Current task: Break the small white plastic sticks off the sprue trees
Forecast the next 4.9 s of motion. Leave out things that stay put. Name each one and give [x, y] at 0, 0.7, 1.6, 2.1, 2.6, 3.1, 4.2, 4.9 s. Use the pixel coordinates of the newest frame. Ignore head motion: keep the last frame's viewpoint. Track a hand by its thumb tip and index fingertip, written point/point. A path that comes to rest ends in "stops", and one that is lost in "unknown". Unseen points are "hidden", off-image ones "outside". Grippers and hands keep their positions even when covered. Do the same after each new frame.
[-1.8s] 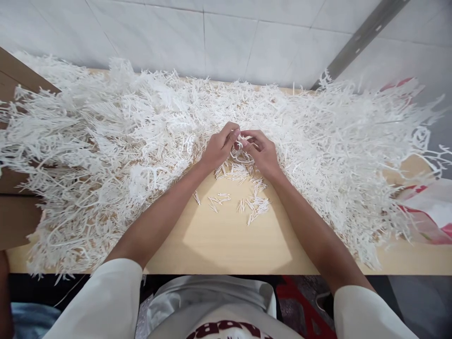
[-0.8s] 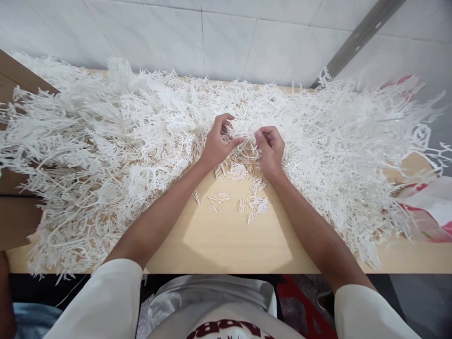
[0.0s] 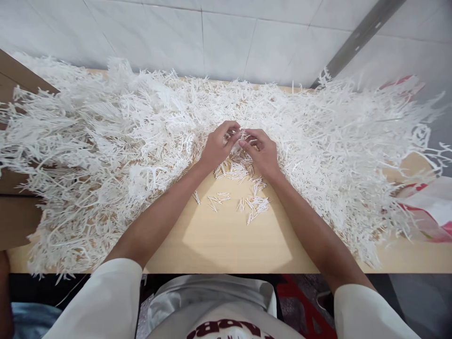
left hand: [241, 134]/[240, 128] [234, 126]/[234, 115] [240, 133]/[233, 139] [240, 131]/[233, 139] [231, 125]/[230, 127] [240, 133]/[237, 136] stops
right hand: [240, 142]/[242, 131] [253, 135]/[255, 135] [247, 136]/[250, 134] [242, 138]/[243, 138] [239, 148]/[247, 154] [240, 140]/[243, 144] [240, 140]/[242, 145] [246, 136]/[243, 132]

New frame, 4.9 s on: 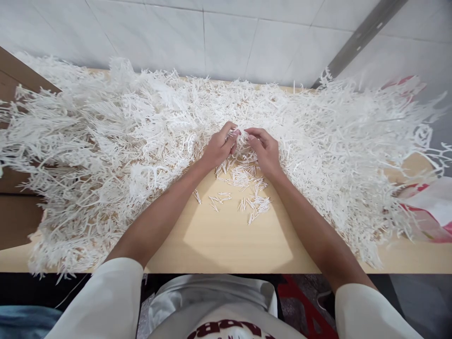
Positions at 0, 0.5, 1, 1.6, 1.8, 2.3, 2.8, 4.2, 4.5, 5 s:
left hand: [240, 131]/[239, 136] [245, 136]/[240, 141] [241, 133]/[237, 139] [230, 127]/[232, 128] [239, 133]/[239, 134] [241, 138]/[238, 141] [235, 134]/[234, 136] [239, 135]/[238, 132] [234, 131]/[237, 127] [241, 138]/[233, 141]
right hand: [248, 136]/[245, 132] [242, 139]/[242, 141] [242, 138]/[245, 146] [248, 145]/[247, 151] [246, 138]/[247, 133] [241, 140]/[245, 148] [244, 140]/[250, 137] [249, 135]/[248, 140] [247, 137]/[247, 137] [249, 137]/[252, 134]

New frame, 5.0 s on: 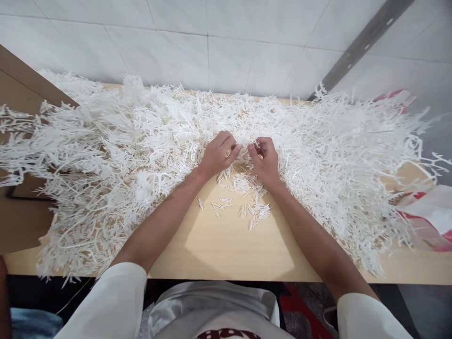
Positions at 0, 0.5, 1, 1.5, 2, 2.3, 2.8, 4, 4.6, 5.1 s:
left hand: [242, 147]/[235, 149] [246, 138]/[236, 149] [243, 137]/[241, 150] [244, 138]/[237, 152] [246, 140]/[235, 151] [229, 130]/[227, 143] [244, 137]/[234, 148] stops
right hand: [250, 145]/[253, 143] [241, 154]/[235, 145] [246, 148]/[247, 142] [244, 150]/[247, 149] [242, 157]/[247, 154] [245, 162]/[245, 159] [247, 144]/[245, 143] [245, 146]/[243, 143] [238, 149]/[237, 157] [251, 145]/[248, 143]

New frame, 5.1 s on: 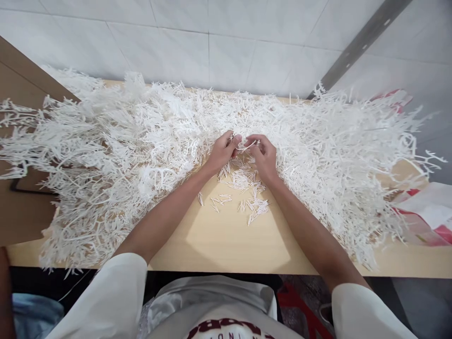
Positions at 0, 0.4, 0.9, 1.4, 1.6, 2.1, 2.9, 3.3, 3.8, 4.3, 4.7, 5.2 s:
white plastic sprue tree: [246, 147] [246, 148] [242, 151] [239, 153] [236, 152] [245, 145] [245, 153] [243, 151] [249, 160] [245, 159] [233, 153] [232, 138]
left hand: [244, 136]/[236, 144] [252, 146]/[245, 150] [243, 137]/[239, 148] [242, 135]/[235, 148] [230, 129]/[230, 141] [239, 133]/[237, 141] [246, 144]/[243, 148] [238, 134]/[236, 138] [247, 151]/[242, 158] [245, 146]/[238, 153] [234, 133]/[234, 140] [217, 123]/[217, 116]
right hand: [250, 142]/[247, 140] [247, 140]/[246, 142] [242, 146]/[243, 150] [240, 146]/[241, 152] [238, 152]/[240, 159] [257, 135]/[253, 133] [247, 141]/[248, 152] [246, 143]/[248, 152] [248, 138]/[250, 151] [246, 140]/[250, 154] [237, 152]/[242, 162] [260, 142]/[254, 133]

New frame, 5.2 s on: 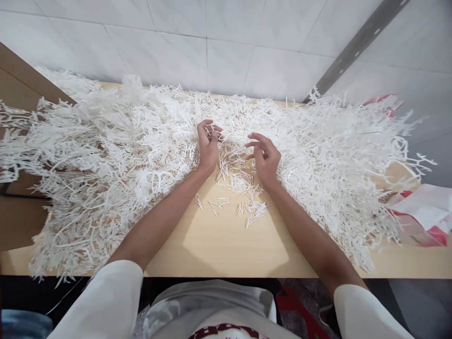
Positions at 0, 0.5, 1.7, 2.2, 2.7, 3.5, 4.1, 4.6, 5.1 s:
white plastic sprue tree: [230, 140] [242, 143] hidden hidden hidden hidden hidden hidden hidden
white plastic sprue tree: hidden hidden hidden [212, 123] [191, 113] [236, 141] [227, 141] [237, 148] [244, 149]
left hand: [215, 125]/[214, 118] [220, 126]/[218, 118] [238, 141]/[239, 147] [218, 123]/[218, 118] [189, 107]/[191, 105] [230, 136]/[243, 124] [217, 150]/[218, 130] [227, 148]/[231, 134] [242, 146]/[242, 147]
right hand: [257, 145]/[251, 136] [249, 146]/[249, 141] [330, 108]/[335, 93] [329, 131]/[345, 113] [367, 112]/[388, 87] [231, 150]/[237, 132] [241, 150]/[249, 138] [246, 144]/[252, 133] [249, 143]/[249, 140]

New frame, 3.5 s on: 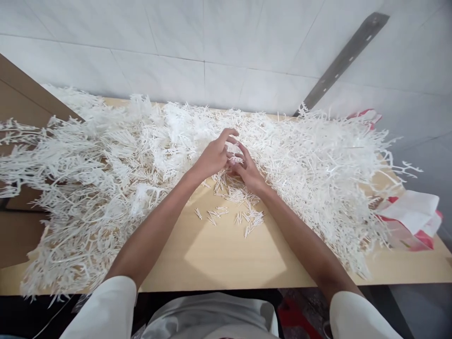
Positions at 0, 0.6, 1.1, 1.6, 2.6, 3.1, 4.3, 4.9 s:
white plastic sprue tree: [233, 153] [225, 152] [234, 159] [241, 160] [240, 163] stops
left hand: [228, 148]/[239, 137] [215, 161]/[216, 142] [225, 159]/[228, 146] [239, 157]/[238, 158] [238, 158]/[236, 160] [232, 153]/[231, 157] [234, 156]/[233, 160] [238, 155]/[236, 159]
right hand: [229, 161]/[234, 143] [238, 161]/[245, 150] [243, 155]/[248, 145] [245, 154]/[246, 152] [245, 151]/[244, 153] [248, 150]/[244, 154] [241, 154]/[240, 163] [241, 153]/[239, 156]

